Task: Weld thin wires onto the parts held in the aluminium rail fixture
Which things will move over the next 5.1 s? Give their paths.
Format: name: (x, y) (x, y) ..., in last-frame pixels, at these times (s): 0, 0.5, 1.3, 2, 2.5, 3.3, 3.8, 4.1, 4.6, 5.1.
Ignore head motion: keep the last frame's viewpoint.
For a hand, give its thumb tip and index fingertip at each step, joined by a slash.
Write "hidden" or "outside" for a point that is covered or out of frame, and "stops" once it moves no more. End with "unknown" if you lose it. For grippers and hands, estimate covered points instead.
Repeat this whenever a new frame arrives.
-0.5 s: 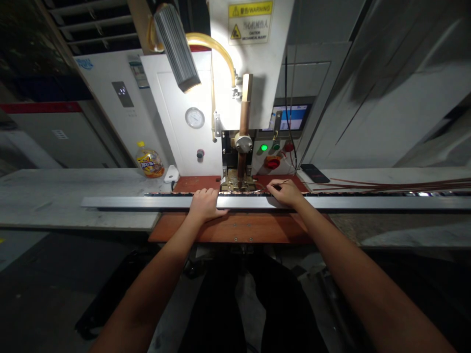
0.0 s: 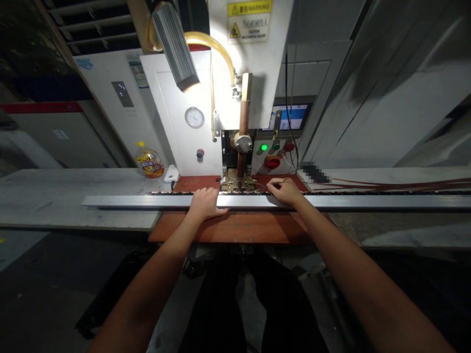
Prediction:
left hand: (227, 210)/(217, 197) (227, 208)/(217, 197) (228, 207)/(217, 197) (229, 207)/(217, 197) (228, 207)/(216, 197) (228, 206)/(219, 193) (221, 206)/(211, 192) (216, 207)/(207, 193) stops
right hand: (268, 184)/(265, 190) (267, 183)/(265, 189) (267, 181)/(266, 186) (255, 181)/(255, 186) (252, 183)/(252, 189) stops

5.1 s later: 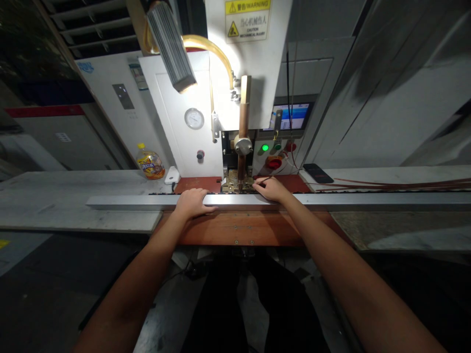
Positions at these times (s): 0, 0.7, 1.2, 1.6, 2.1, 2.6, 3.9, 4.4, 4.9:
right hand: (253, 185)/(253, 191) (254, 185)/(253, 191) (255, 186)/(254, 192) (256, 188)/(254, 191) (257, 188)/(255, 192) (259, 188)/(256, 191) (263, 187)/(260, 192) stops

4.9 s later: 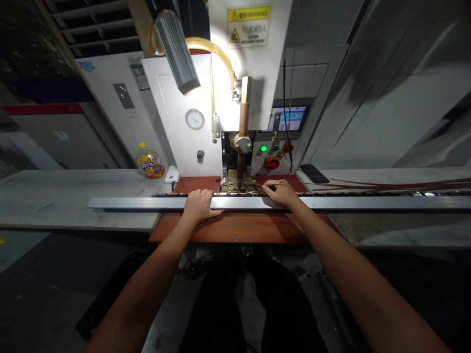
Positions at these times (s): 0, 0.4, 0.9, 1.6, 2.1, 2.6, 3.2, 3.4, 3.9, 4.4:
thin copper-coloured welding wire: (288, 137) (289, 137) (289, 137) (290, 136) (292, 134) (293, 132) (295, 131) (297, 128) (294, 128) (290, 128)
right hand: (263, 186)/(261, 192) (265, 186)/(263, 192) (266, 186)/(264, 192) (268, 185)/(265, 190) (267, 183)/(266, 190) (266, 182)/(266, 189) (266, 181)/(264, 186) (265, 179)/(264, 183) (255, 181)/(254, 186) (254, 183)/(252, 189)

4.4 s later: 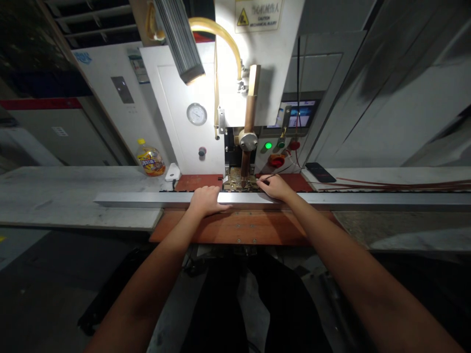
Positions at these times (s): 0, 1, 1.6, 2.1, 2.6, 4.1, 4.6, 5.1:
thin copper-coloured welding wire: (298, 124) (296, 125) (295, 128) (294, 127) (294, 128) (294, 129) stops
left hand: (230, 207)/(217, 196) (231, 207)/(219, 193) (223, 206)/(213, 190) (220, 206)/(208, 195) stops

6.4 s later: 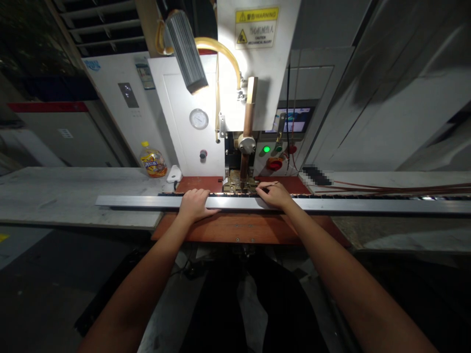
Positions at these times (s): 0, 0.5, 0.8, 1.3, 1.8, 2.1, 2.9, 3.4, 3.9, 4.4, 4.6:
left hand: (218, 210)/(209, 197) (217, 210)/(209, 197) (218, 210)/(209, 197) (220, 210)/(210, 196) (221, 211)/(212, 197) (223, 211)/(213, 197) (225, 211)/(216, 197) (227, 211)/(217, 197) stops
right hand: (257, 188)/(255, 192) (258, 189)/(255, 193) (258, 189)/(256, 193) (259, 188)/(257, 192) (261, 188)/(258, 193) (262, 188)/(260, 192) (265, 188)/(263, 193) (267, 188)/(264, 194) stops

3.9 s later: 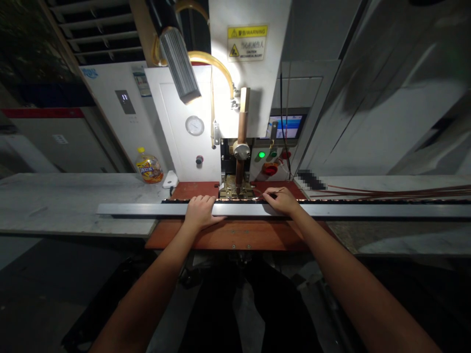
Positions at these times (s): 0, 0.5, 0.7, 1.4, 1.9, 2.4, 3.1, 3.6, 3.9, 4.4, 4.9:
thin copper-coloured welding wire: (285, 146) (285, 145) (285, 145) (286, 145) (287, 144) (288, 143) (289, 142) (290, 142) stops

